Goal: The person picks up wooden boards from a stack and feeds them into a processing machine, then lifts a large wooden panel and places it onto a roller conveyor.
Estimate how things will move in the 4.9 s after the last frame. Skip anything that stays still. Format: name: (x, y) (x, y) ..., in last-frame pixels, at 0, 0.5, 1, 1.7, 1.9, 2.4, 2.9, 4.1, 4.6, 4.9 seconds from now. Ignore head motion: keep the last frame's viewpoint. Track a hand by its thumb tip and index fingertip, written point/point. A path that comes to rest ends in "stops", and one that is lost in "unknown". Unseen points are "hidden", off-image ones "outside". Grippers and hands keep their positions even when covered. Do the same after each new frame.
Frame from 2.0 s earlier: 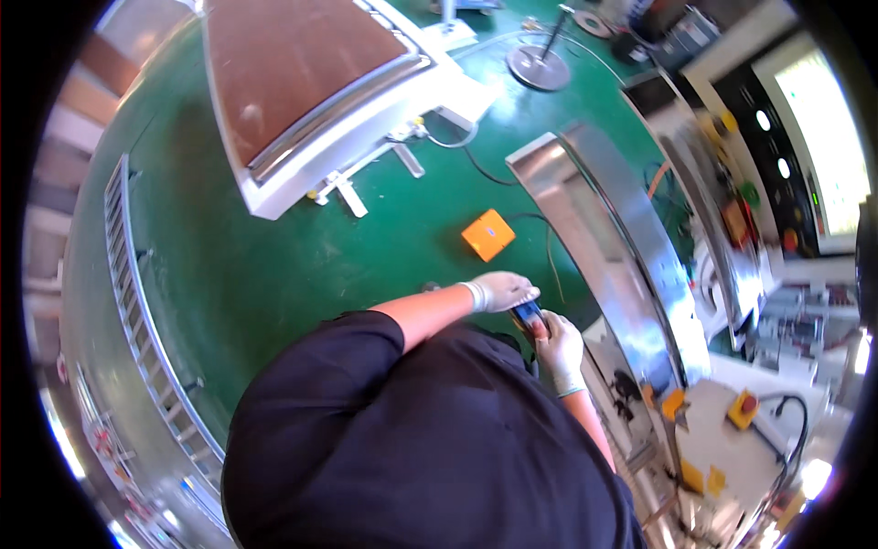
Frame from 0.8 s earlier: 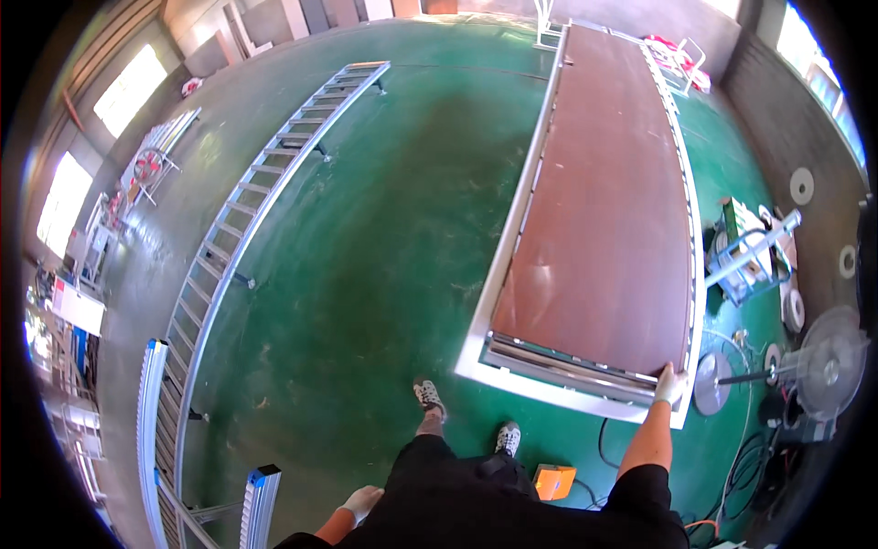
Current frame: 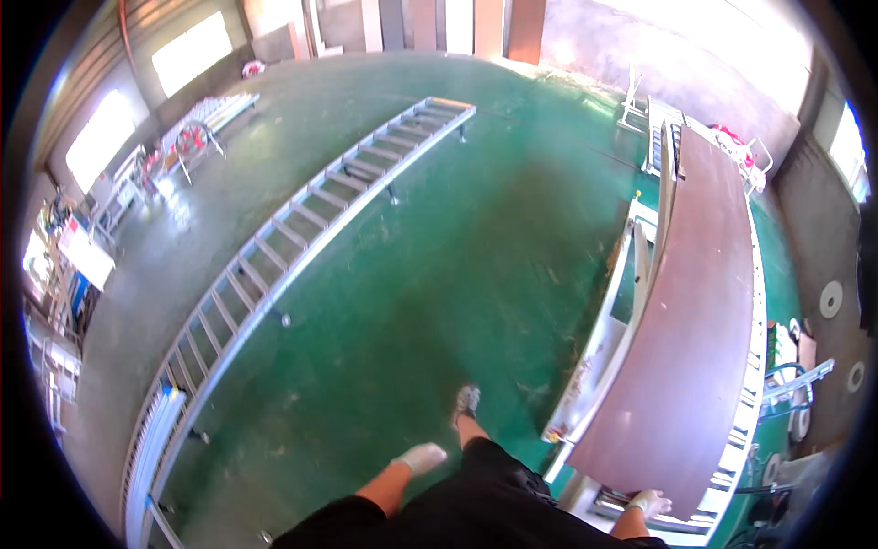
large brown wooden panel: (696, 302) (698, 246) (704, 200) (708, 242) (712, 247) (666, 250) (647, 256) (615, 217) (645, 212) (625, 215)
left hand: (438, 457)/(434, 458) (351, 351)/(348, 358) (438, 252)/(433, 259) (645, 205)/(640, 213) (669, 210)/(662, 223) (647, 186)/(638, 199) (645, 173)/(635, 186) (629, 179)/(617, 187) (641, 175)/(637, 186) (649, 181)/(643, 193)
right hand: (661, 495)/(664, 503) (654, 422)/(655, 434) (641, 311)/(662, 323) (629, 374)/(621, 379) (614, 369)/(603, 375) (541, 251)/(536, 259) (637, 265)/(635, 276) (577, 271)/(568, 277) (523, 246)/(505, 249) (534, 242)/(520, 246)

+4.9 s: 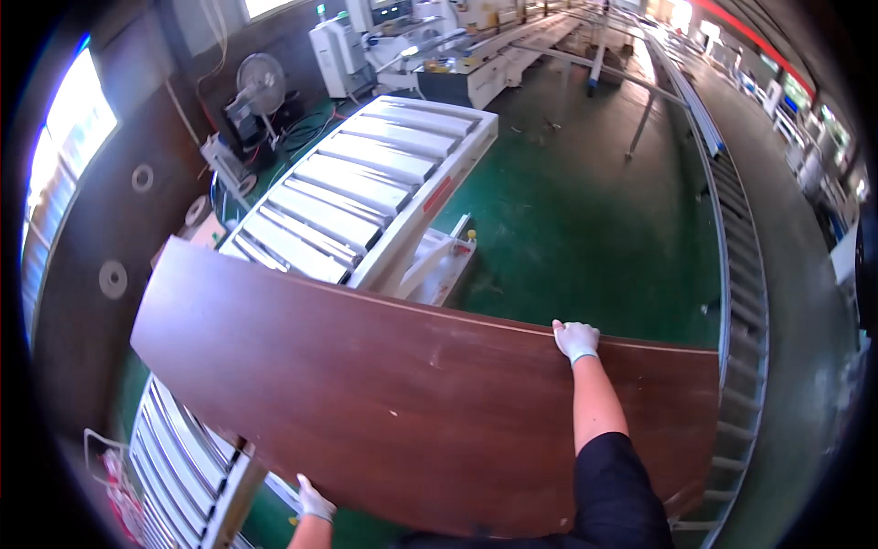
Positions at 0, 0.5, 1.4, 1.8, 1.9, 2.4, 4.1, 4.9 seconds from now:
large brown wooden panel: (391, 398) (438, 395) (554, 246) (594, 175) (598, 158) (600, 119) (585, 101) (558, 84)
left hand: (301, 472)/(317, 465) (305, 450)/(323, 443) (406, 315)/(419, 303) (453, 211)/(474, 207) (474, 189)/(495, 186) (532, 163)/(536, 162) (562, 112)/(565, 113) (561, 88)/(568, 92)
right hand: (562, 321)/(570, 334) (645, 352)/(646, 363) (741, 229)/(740, 242) (745, 194)/(744, 205) (743, 185)/(743, 193) (737, 149)/(738, 159) (678, 114)/(686, 114) (644, 94)/(652, 95)

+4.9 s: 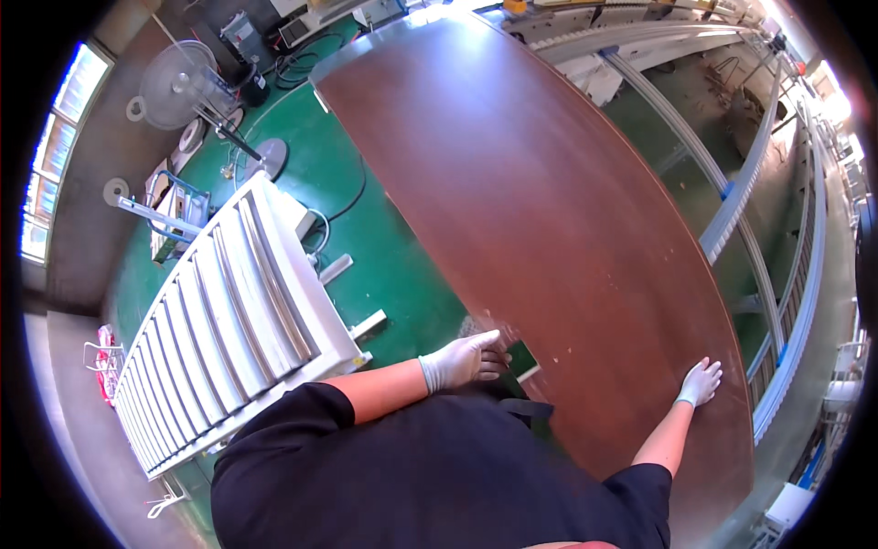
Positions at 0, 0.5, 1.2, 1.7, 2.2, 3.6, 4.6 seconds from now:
large brown wooden panel: (556, 254) (547, 206) (473, 59) (487, 89) (515, 114) (589, 52) outside
left hand: (493, 337)/(504, 351) (379, 137)/(380, 147) (362, 83)/(353, 72) (358, 99)/(353, 84) (379, 89)/(384, 75) (461, 43)/(461, 34) (359, 117)/(356, 87)
right hand: (706, 361)/(718, 365) (680, 302)/(695, 304) (552, 362)/(549, 365) (572, 382)/(563, 351) (614, 389)/(603, 374) (668, 279)/(661, 275) (485, 75)/(491, 75)

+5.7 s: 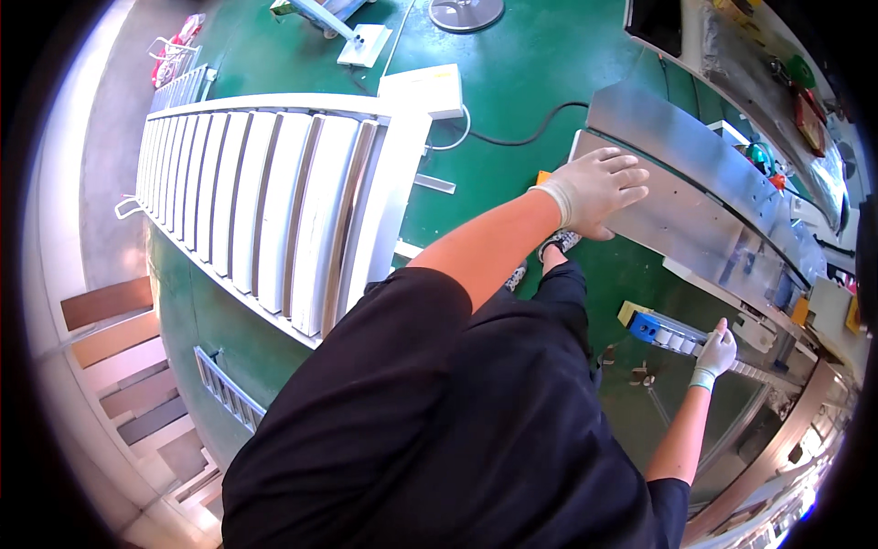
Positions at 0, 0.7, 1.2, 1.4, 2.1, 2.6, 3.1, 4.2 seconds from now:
left hand: (611, 231)/(644, 188) (619, 230)/(652, 191) (619, 232)/(651, 193) (613, 227)/(648, 189) (593, 221)/(630, 181) (603, 226)/(637, 184) (608, 229)/(641, 187) (595, 222)/(633, 182)
right hand: (724, 317)/(712, 337) (723, 319)/(720, 325) (723, 315)/(719, 330) (717, 314)/(720, 310) (712, 312)/(701, 327) (714, 312)/(704, 326) (718, 316)/(708, 331) (716, 312)/(704, 325)

